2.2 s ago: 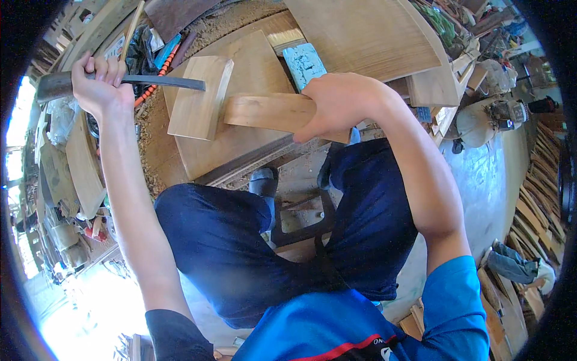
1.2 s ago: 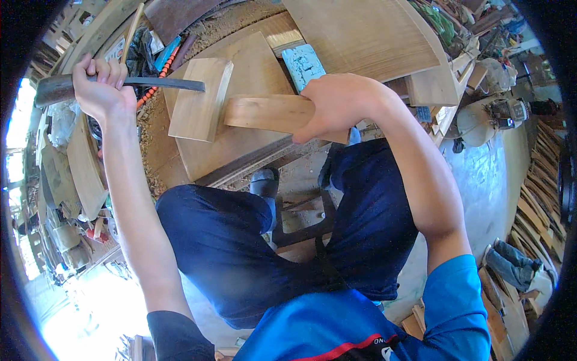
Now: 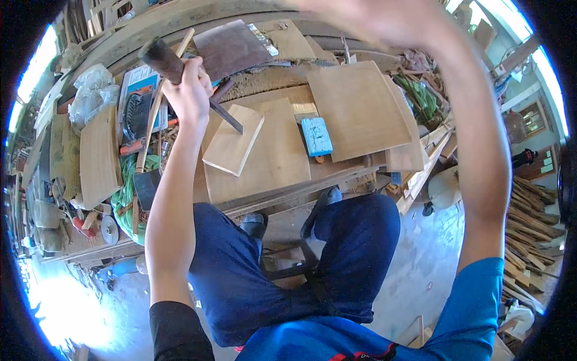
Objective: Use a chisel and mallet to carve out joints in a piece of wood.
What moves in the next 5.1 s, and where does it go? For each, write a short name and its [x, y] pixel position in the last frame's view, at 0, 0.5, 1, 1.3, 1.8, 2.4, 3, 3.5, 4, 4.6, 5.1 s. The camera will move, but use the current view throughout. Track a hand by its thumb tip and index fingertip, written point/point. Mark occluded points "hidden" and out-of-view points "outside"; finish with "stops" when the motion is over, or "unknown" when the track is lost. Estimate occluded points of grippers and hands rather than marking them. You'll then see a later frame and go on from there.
chisel with dark wooden handle: [198, 90] [205, 93] [207, 95] [204, 101] [207, 89] [208, 85] [203, 87] [191, 101] [216, 106] [216, 89] [239, 87]
long wooden plank mallet with jagged end: [302, 5] [187, 33] [120, 55] [163, 55] [183, 44] [175, 22] [229, 28] [320, 94] [300, 110] [295, 115] [297, 119]
left hand: [197, 56]/[194, 73] [206, 56]/[203, 78] [210, 56]/[211, 70] [202, 57]/[203, 77] [213, 51]/[214, 70] [211, 50]/[206, 71] [205, 56]/[206, 71] [167, 57]/[165, 83] [195, 61]/[195, 80] [223, 53]/[216, 48] [255, 26]/[242, 47]
right hand: outside/[324, 19] [142, 28]/[218, 22] [105, 60]/[172, 43] [163, 74]/[218, 56] [112, 5]/[176, 9] [150, 39]/[207, 25] [216, 66]/[262, 55] [313, 108]/[320, 115] [296, 132]/[314, 122] [293, 140]/[313, 125] [296, 143]/[313, 130]

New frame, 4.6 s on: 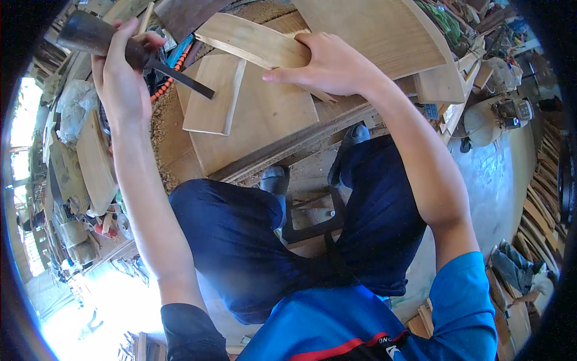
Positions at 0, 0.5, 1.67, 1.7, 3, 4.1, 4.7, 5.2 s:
chisel with dark wooden handle: [144, 60] [173, 43] [157, 54] [157, 54] [161, 50] [170, 51] [166, 50] [159, 54]
long wooden plank mallet with jagged end: [269, 49] [271, 53] [268, 62] [269, 62] [269, 62] [271, 64] stops
left hand: [131, 21]/[128, 20] outside/[155, 2] [129, 2]/[129, 26] [128, 2]/[129, 26] outside/[137, 14] outside/[142, 9] outside/[141, 13] [123, 7]/[129, 22]
right hand: [270, 81]/[301, 55] [274, 84]/[302, 61] [273, 94]/[303, 63] [273, 94]/[302, 64] [274, 95]/[307, 68] [275, 96]/[310, 69] [280, 95]/[314, 74] [281, 96]/[314, 71]

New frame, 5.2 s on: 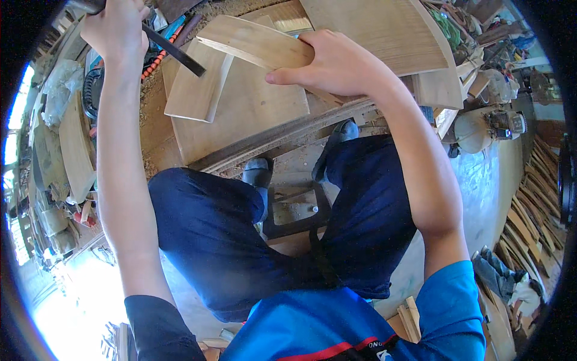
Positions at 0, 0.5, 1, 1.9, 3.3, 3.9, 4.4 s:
chisel with dark wooden handle: [147, 31] [153, 29] [155, 30] [156, 30] [158, 33] [154, 32] [166, 32]

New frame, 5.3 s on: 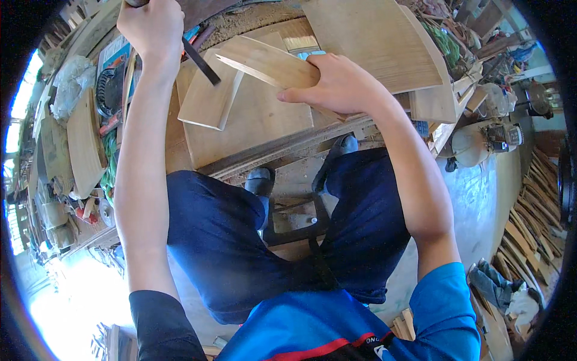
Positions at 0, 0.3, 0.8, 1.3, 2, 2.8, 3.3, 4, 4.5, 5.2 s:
chisel with dark wooden handle: [184, 43] [182, 44] [177, 43] [183, 46] [188, 47] [188, 46] [176, 22] [173, 38] [176, 20] [168, 32]
long wooden plank mallet with jagged end: [281, 69] [282, 69] [284, 69] [283, 70] [284, 71] [285, 69] [248, 40] hidden hidden outside
left hand: outside outside outside/[156, 3] outside outside outside outside outside outside outside

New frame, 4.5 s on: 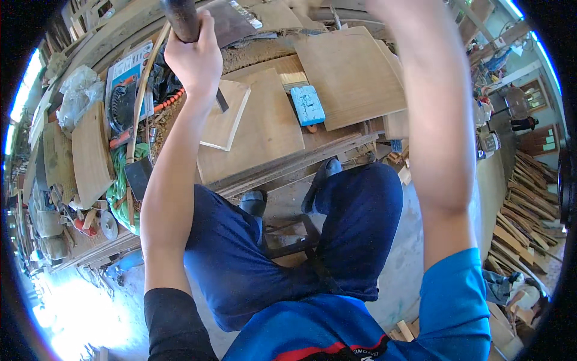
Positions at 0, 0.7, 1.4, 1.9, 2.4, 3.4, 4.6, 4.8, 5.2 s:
chisel with dark wooden handle: [200, 56] [195, 65] [197, 64] [179, 65] [177, 65] [171, 73] [201, 106] [189, 84] [221, 66]
long wooden plank mallet with jagged end: [311, 7] [229, 31] [242, 28] [344, 36] [304, 70] [287, 90] [299, 97] [303, 85] [303, 79]
left hand: [208, 15]/[207, 29] [205, 20]/[198, 30] [206, 19]/[200, 31] [180, 22]/[182, 35] [161, 20]/[154, 35] [164, 18]/[158, 36] [240, 85]/[218, 86] [211, 45]/[201, 49] [224, 27]/[219, 39]
right hand: outside [206, 21]/[254, 33] [205, 21]/[249, 38] outside [294, 78]/[303, 83] [286, 104]/[306, 98] [291, 113]/[320, 112] [294, 103]/[321, 100] [296, 95]/[317, 91]

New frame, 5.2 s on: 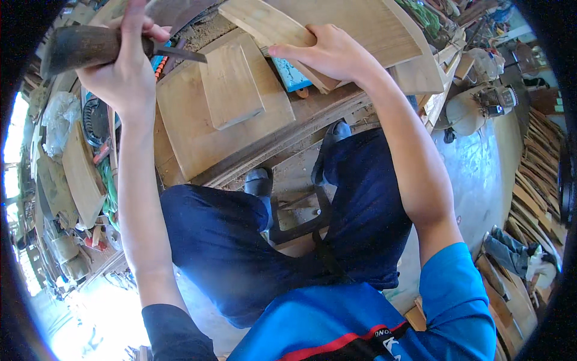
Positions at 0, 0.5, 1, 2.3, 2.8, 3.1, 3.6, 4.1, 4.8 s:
chisel with dark wooden handle: [151, 49] [153, 58] [154, 50] [175, 40] [174, 41] [175, 43] [182, 47] [190, 53] [198, 72]
left hand: [139, 4]/[141, 20] [125, 4]/[132, 22] outside/[126, 23] outside/[141, 21] outside/[141, 22] outside/[142, 18] outside/[144, 14] outside/[147, 6] outside/[161, 1]
right hand: [271, 54]/[303, 46] [271, 58]/[307, 51] [266, 56]/[297, 46] [262, 63]/[296, 49] [264, 64]/[295, 50] [264, 64]/[296, 50] [265, 63]/[296, 52] [268, 65]/[299, 52] [270, 65]/[299, 53]

